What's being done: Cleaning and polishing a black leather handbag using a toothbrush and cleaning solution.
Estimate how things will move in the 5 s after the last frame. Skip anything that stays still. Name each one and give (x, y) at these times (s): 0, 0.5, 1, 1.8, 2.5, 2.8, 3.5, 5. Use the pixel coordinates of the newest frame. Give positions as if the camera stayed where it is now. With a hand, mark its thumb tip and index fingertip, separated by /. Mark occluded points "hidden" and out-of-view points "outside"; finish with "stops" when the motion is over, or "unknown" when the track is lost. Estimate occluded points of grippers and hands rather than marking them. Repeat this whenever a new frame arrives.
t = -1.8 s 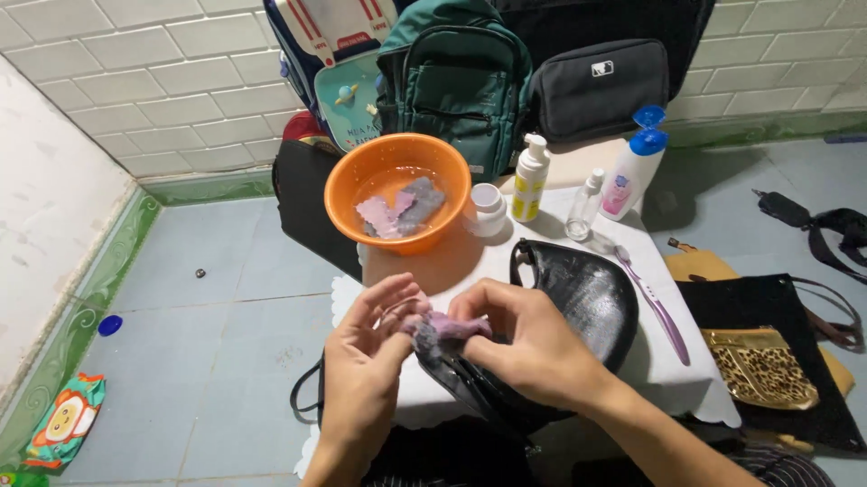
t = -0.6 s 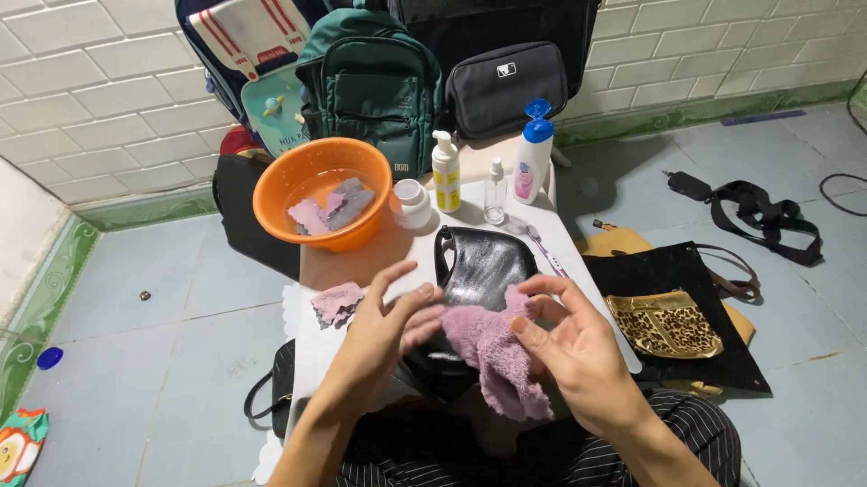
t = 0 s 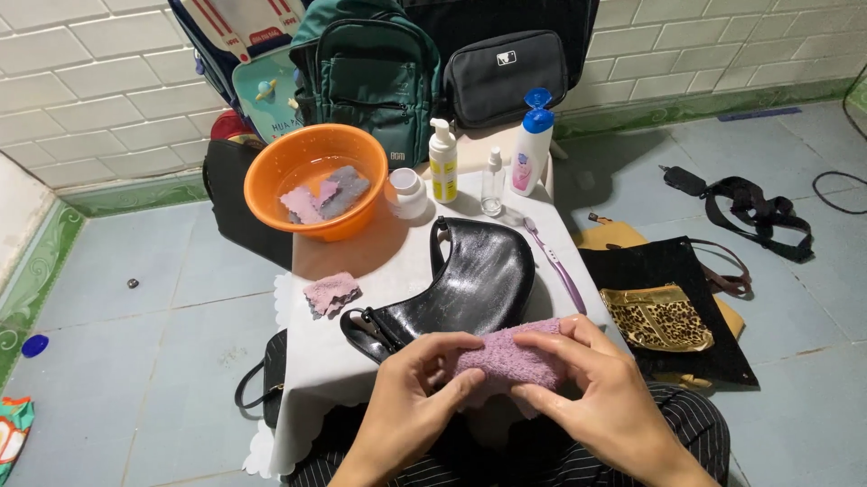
pink and grey cleaning cloth: (512, 358) (516, 382) (545, 227) (503, 303) (499, 260) (488, 271) (434, 295) (388, 324)
black leather handbag: (467, 291) (467, 291) (458, 299) (458, 300) (454, 310) (445, 313) (471, 271) (475, 292)
left hand: (479, 378)/(483, 349) (481, 351)/(493, 364) (446, 377)/(394, 293) (451, 378)/(391, 305) (449, 377)/(397, 304) (448, 382)/(399, 299) (415, 300)/(444, 298) (426, 375)/(398, 320)
right hand: (521, 396)/(512, 344) (536, 388)/(518, 380) (547, 242)/(543, 204) (505, 323)/(485, 285) (508, 238)/(487, 242) (490, 242)/(472, 264) (435, 334)/(433, 280) (411, 335)/(394, 329)

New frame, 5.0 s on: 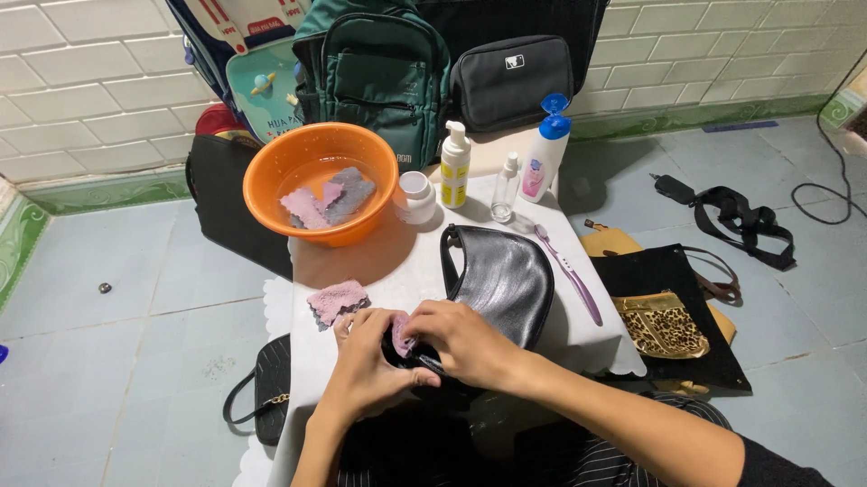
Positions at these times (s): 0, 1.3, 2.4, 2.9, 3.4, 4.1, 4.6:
pink and grey cleaning cloth: (402, 334) (549, 396) (505, 226) (455, 337) (504, 318) (464, 375) (438, 365)
black leather handbag: (490, 300) (487, 309) (483, 313) (481, 296) (470, 316) (455, 316) (455, 316)
left hand: (441, 387)/(409, 329) (538, 400)/(540, 384) (465, 393)/(408, 299) (464, 396)/(405, 307) (458, 394)/(407, 317) (459, 391)/(448, 375) (438, 378)/(430, 340)
right hand: (426, 345)/(409, 339) (571, 388)/(540, 365) (522, 232)/(498, 221) (455, 342)/(444, 341) (514, 326)/(496, 315) (480, 361)/(463, 346) (456, 359)/(444, 339)

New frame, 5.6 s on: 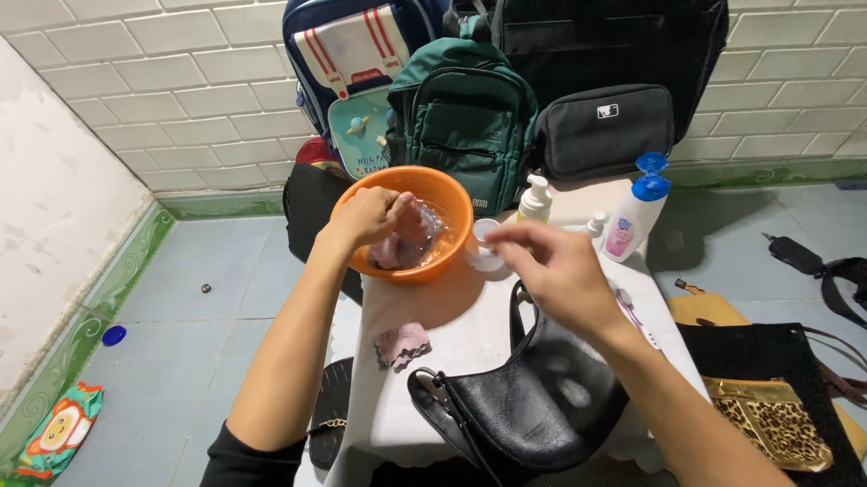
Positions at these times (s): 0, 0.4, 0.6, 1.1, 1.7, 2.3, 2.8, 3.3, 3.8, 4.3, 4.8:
pink and grey cleaning cloth: (402, 233) (398, 232) (398, 241) (395, 231) (410, 241) (401, 215) (403, 231) (383, 192) (392, 202) (402, 210) (397, 188)
left hand: (407, 195)/(398, 220) (401, 189)/(400, 195) (401, 203)/(398, 220) (379, 212)/(381, 215) (404, 250)/(394, 232) (374, 209)/(383, 207) (384, 218)/(388, 223) (388, 174)/(382, 177) (381, 180)/(384, 180) (409, 229)/(409, 211) (397, 202)/(407, 216)
right hand: (506, 248)/(488, 233) (406, 213)/(392, 197) (413, 214)/(407, 218) (410, 207)/(408, 206) (427, 249)/(427, 237) (415, 181)/(409, 197) (417, 212)/(413, 220) (386, 150)/(379, 167) (383, 224)/(385, 192) (392, 185)/(390, 178) (419, 227)/(374, 177)

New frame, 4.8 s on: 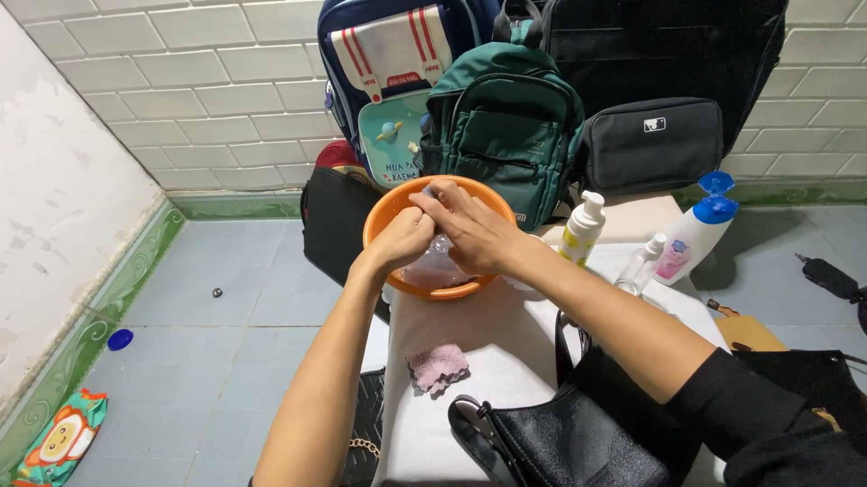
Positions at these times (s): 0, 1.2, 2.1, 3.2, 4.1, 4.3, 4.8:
pink and grey cleaning cloth: (433, 203) (442, 223) (420, 233) (420, 276) (417, 293) (411, 297) (411, 297)
purple toothbrush: (713, 385) (713, 385) (713, 385) (713, 385) (713, 385) (714, 392) (718, 407)
left hand: (433, 217)/(439, 230) (438, 195)/(445, 228) (403, 216)/(400, 207) (415, 288)/(404, 256) (390, 227)/(391, 205) (397, 278)/(399, 231) (784, 359)/(711, 299)
right hand: (456, 244)/(413, 192) (450, 228)/(445, 232) (453, 253)/(457, 245) (430, 280)/(432, 259) (442, 257)/(439, 229) (580, 288)/(549, 260) (704, 417)/(724, 403)

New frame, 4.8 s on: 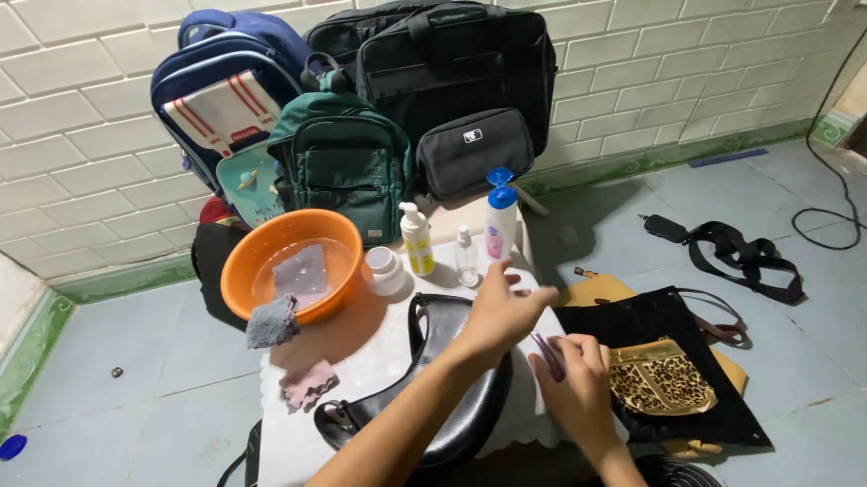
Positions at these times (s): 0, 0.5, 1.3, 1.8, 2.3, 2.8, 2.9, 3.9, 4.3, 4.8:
white bottle with blue flip cap: (501, 223) (500, 225) (414, 353) (396, 379) (390, 384) (381, 363) (389, 366) (385, 375) (357, 397) (376, 387)
purple toothbrush: (545, 349) (558, 344) (544, 342) (567, 358) (567, 358) (517, 376) (499, 391) (493, 388) (497, 400) (518, 408)
left hand: (542, 295)/(506, 263) (520, 239)/(477, 223) (425, 382)/(391, 349) (403, 419)/(382, 371) (396, 407)/(384, 390) (377, 398)/(384, 348) (390, 402)/(391, 358) (380, 412)/(371, 374) (358, 435)/(350, 399) (368, 419)/(368, 370)
right hand: (536, 360)/(550, 345) (548, 359)/(558, 350) (558, 364)/(564, 356) (582, 385)/(583, 379) (584, 387)/(583, 380) (550, 424)/(536, 398) (525, 439)/(513, 410) (514, 434)/(503, 405) (562, 436)/(513, 397) (550, 459)/(534, 422)

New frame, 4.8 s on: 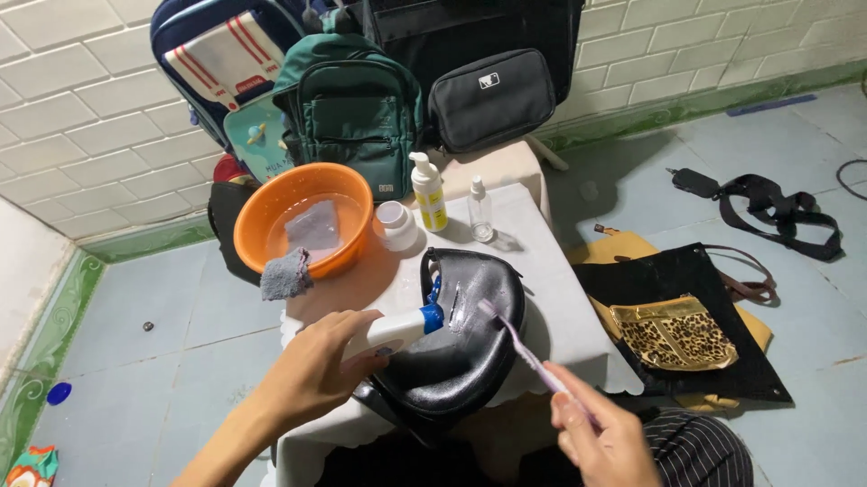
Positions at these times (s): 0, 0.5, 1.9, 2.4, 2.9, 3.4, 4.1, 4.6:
white bottle with blue flip cap: (386, 334) (400, 313) (381, 316) stops
purple toothbrush: (530, 357) (499, 383) (483, 379) (479, 381) (477, 378) (471, 378) stops
left hand: (379, 364)/(378, 317) (369, 327)/(392, 288) (357, 321)/(374, 293) (357, 321)/(368, 297) (355, 324)/(369, 291) (351, 323)/(366, 295) (353, 322)/(363, 301) (354, 319)/(363, 305)
right hand: (560, 407)/(545, 372) (523, 427)/(509, 394) (503, 418)/(487, 390) (500, 423)/(484, 393) stops

